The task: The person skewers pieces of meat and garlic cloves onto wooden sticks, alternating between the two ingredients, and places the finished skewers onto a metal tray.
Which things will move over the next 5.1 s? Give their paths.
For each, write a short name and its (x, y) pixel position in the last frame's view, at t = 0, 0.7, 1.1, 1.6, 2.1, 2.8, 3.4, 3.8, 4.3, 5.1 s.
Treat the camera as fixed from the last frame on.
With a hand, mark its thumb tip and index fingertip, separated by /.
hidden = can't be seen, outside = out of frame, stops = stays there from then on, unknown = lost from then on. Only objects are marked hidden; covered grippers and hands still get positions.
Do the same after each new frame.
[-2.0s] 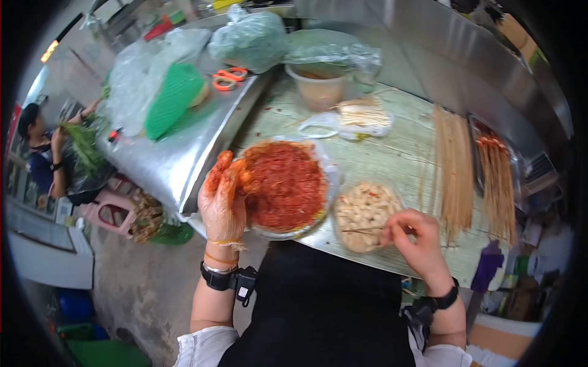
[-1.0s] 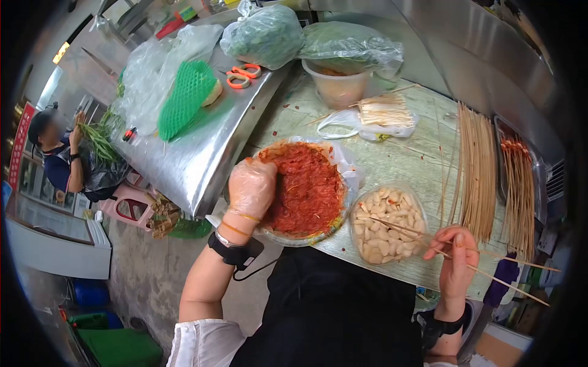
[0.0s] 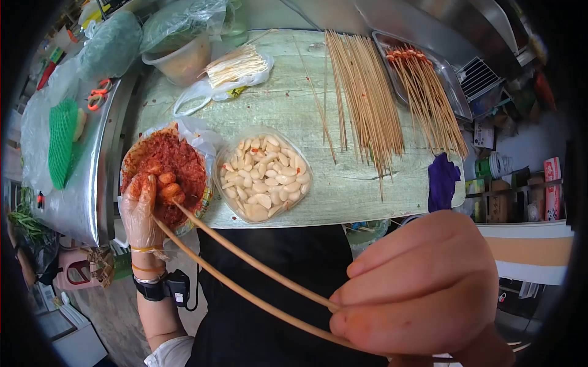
pair of wooden skewers: (345, 326) (396, 169) (396, 173) (409, 193) (365, 135) (318, 147) (251, 229) (232, 243) (216, 250) (290, 181)
red marinated meat slice: (160, 185) (158, 180) (162, 184) (164, 182) (181, 188) (178, 182) (176, 181) (174, 182) (146, 178) (146, 159)
peeled garlic clove: hidden hidden hidden hidden (238, 183) (176, 172) (169, 170) (166, 172) (142, 173) (146, 156)
left hand: (143, 180)/(152, 171) (163, 177)/(168, 172) (164, 184)/(166, 180) (165, 184)/(165, 175) (190, 201)/(184, 167) (168, 182)/(178, 162) (157, 184)/(166, 161) (156, 186)/(167, 165) (147, 185)/(151, 167) (138, 183)/(132, 160)
right hand: (333, 350)/(351, 322) (326, 146)/(324, 160) (332, 150)/(326, 165) (323, 172)/(322, 185) (351, 111)/(331, 138) (298, 113)/(281, 143) (214, 216)/(223, 209) (198, 235)/(207, 224) (180, 224)/(180, 222) (249, 190)/(243, 182)

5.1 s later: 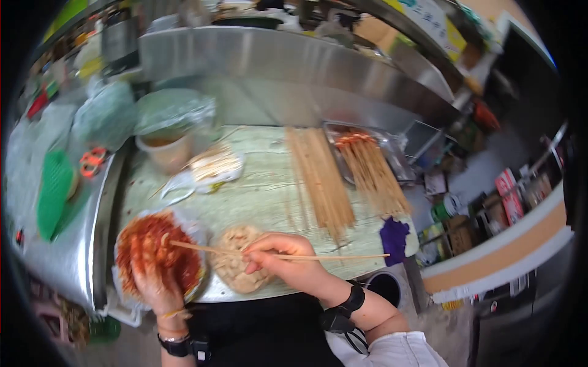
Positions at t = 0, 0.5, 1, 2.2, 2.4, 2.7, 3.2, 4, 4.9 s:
pair of wooden skewers: (280, 257) (376, 170) hidden hidden hidden hidden hidden hidden hidden
pair of wooden skewers: hidden hidden hidden (320, 155) (310, 183) (303, 236) (322, 250) (320, 250) (345, 246)
red marinated meat slice: (165, 240) (350, 137) hidden hidden hidden hidden hidden hidden hidden
red marinated meat slice: hidden hidden hidden hidden hidden hidden (143, 277) (131, 261) (150, 260)
peeled garlic clove: (165, 239) (350, 135) hidden hidden hidden hidden hidden hidden hidden
left hand: (150, 258)/(139, 237) (147, 260)/(141, 245) (153, 258)/(146, 243) (153, 258)/(149, 246) (153, 256)/(149, 243) (117, 263)/(111, 247) (147, 281)/(144, 279) (139, 266)/(139, 262) (149, 257)/(151, 248)
right hand: (254, 265)/(248, 260) (374, 152)/(368, 151) (322, 188)/(326, 188) (323, 140)/(322, 143) (301, 188)/(301, 190) (277, 250)/(276, 251) (321, 233)/(310, 245) (317, 235)/(306, 245) (338, 230)/(324, 240)

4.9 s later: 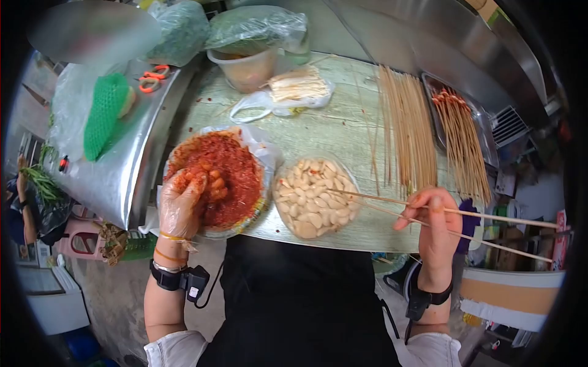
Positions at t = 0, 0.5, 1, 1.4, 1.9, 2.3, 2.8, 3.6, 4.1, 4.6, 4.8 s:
pair of wooden skewers: (439, 218) (435, 204) (398, 236) (369, 267) (370, 253) (343, 270) (327, 269) (285, 257) (331, 243) (334, 247) (303, 261)
red marinated meat slice: (200, 182) (212, 178) (246, 200) (247, 200) (241, 190) (236, 186) (235, 187) (218, 180) (224, 170) (222, 180) (216, 187)
peeled garlic clove: hidden (315, 218) (257, 202) (257, 191) (247, 177) (241, 174) (240, 176) (228, 168) (229, 171) (231, 175) (226, 184)
left hand: (200, 178)/(205, 169) (215, 176)/(219, 167) (231, 188)/(256, 184) (246, 201)/(252, 183) (228, 187)/(241, 169) (222, 188)/(235, 168) (220, 189)/(233, 170) (214, 182)/(221, 168) (223, 184)/(226, 169) (195, 174)/(214, 160) (197, 185)/(210, 172)
right hand: (438, 196)/(417, 202) (403, 188)/(388, 205) (392, 224)/(368, 230) (326, 253)/(321, 243) (344, 234)/(329, 226) (310, 257)/(305, 247) (291, 254)/(288, 249) (260, 234)/(255, 230) (274, 207)/(268, 202) (293, 221)/(286, 219) (265, 239)/(262, 236)

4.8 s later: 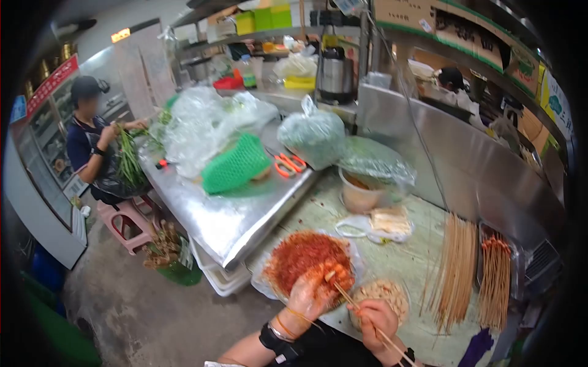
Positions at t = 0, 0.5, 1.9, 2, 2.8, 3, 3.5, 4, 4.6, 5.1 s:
pair of wooden skewers: (379, 332) (373, 333) (451, 293) (474, 288) (497, 280) hidden hidden hidden hidden hidden
pair of wooden skewers: hidden hidden hidden hidden hidden hidden (468, 274) (502, 271) (466, 316) (457, 321)
red marinated meat slice: (334, 275) (330, 277) (410, 247) (446, 237) (495, 241) hidden hidden hidden hidden hidden
peeled garlic clove: (330, 275) (325, 275) (410, 246) (446, 237) hidden hidden hidden hidden hidden hidden
left hand: (317, 268)/(329, 264) (313, 270)/(326, 267) (313, 265)/(325, 252) (313, 264)/(322, 253) (317, 266)/(324, 258) (322, 268)/(325, 261) (321, 270)/(330, 265) (303, 258)/(309, 247) (325, 286)/(323, 285) (307, 260)/(304, 258)
right hand: (359, 316)/(358, 313) (348, 313)/(348, 309) (464, 302)/(458, 295) (485, 299)/(480, 291) (488, 263)/(483, 263) (453, 278)/(460, 273) (467, 276)/(466, 278) (497, 263)/(494, 265) (482, 305)/(473, 305) (468, 308)/(456, 312)

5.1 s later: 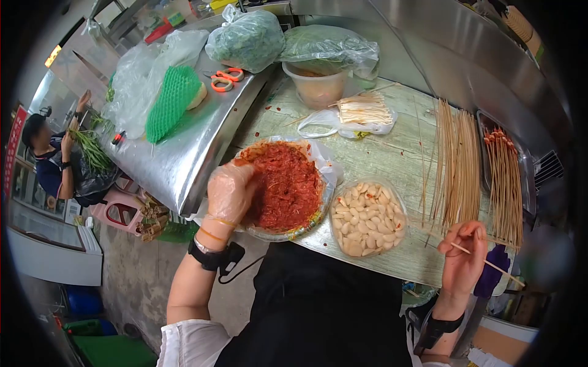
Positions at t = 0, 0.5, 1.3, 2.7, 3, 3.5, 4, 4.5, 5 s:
pair of wooden skewers: (469, 246) (465, 252) (494, 256) (441, 234) (427, 206) (410, 208) (399, 264) (371, 273) (362, 275)
red marinated meat slice: hidden (275, 194) (251, 189) (294, 192) (307, 202) (311, 225) (302, 199) (302, 201) (297, 198)
peeled garlic clove: hidden hidden hidden hidden (336, 201) (316, 215) (300, 191) (299, 190) (294, 187)
left hand: (260, 179)/(255, 178) (273, 198)/(272, 197) (253, 176)/(261, 177) (293, 192)/(297, 184) (289, 191)/(307, 183) (294, 206)/(321, 205) (288, 197)/(300, 182) (288, 198)/(299, 183) (282, 196)/(294, 183)
right hand: (482, 229)/(467, 232) (481, 233)/(467, 243) (486, 229)/(463, 229) (379, 204)/(375, 216) (431, 188)/(413, 196) (412, 192)/(396, 201) (385, 242)/(372, 240) (358, 254)/(349, 247) (339, 250)/(335, 243)

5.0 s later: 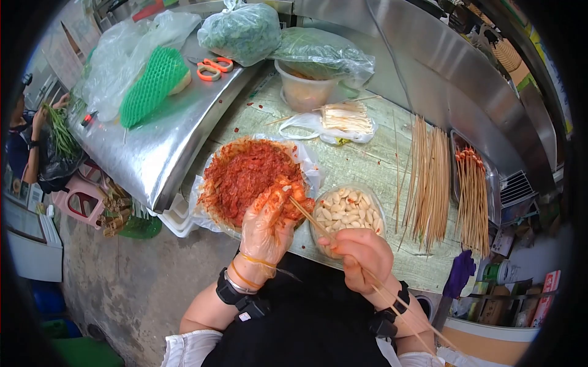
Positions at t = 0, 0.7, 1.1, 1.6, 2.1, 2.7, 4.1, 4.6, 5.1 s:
pair of wooden skewers: (365, 275) (339, 276) (339, 278) (498, 198) (482, 199) hidden hidden hidden hidden
pair of wooden skewers: hidden hidden hidden hidden hidden (437, 194) (419, 244) (429, 240) (440, 233)
red marinated meat slice: (290, 200) (270, 184) (281, 192) (479, 133) (477, 155) hidden hidden hidden hidden
red marinated meat slice: hidden hidden hidden hidden hidden hidden (230, 203) (229, 189) (252, 188)
peeled garlic clove: (287, 188) (271, 179) (388, 152) (480, 132) hidden hidden hidden hidden hidden
left hand: (274, 196)/(286, 184) (264, 190)/(269, 175) (269, 194)/(271, 182) (244, 188)/(241, 168) (246, 188)/(243, 170) (255, 191)/(255, 175) (234, 207)/(223, 202) (235, 192)/(225, 194) (250, 180)/(259, 177)
right hand: (337, 252)/(335, 246) (304, 236)/(303, 231) (298, 228)/(296, 221) (498, 196)/(494, 185) (475, 185)/(467, 181) (432, 189)/(433, 194) (403, 228)/(393, 237) (441, 227)/(426, 233) (450, 219)/(434, 223)

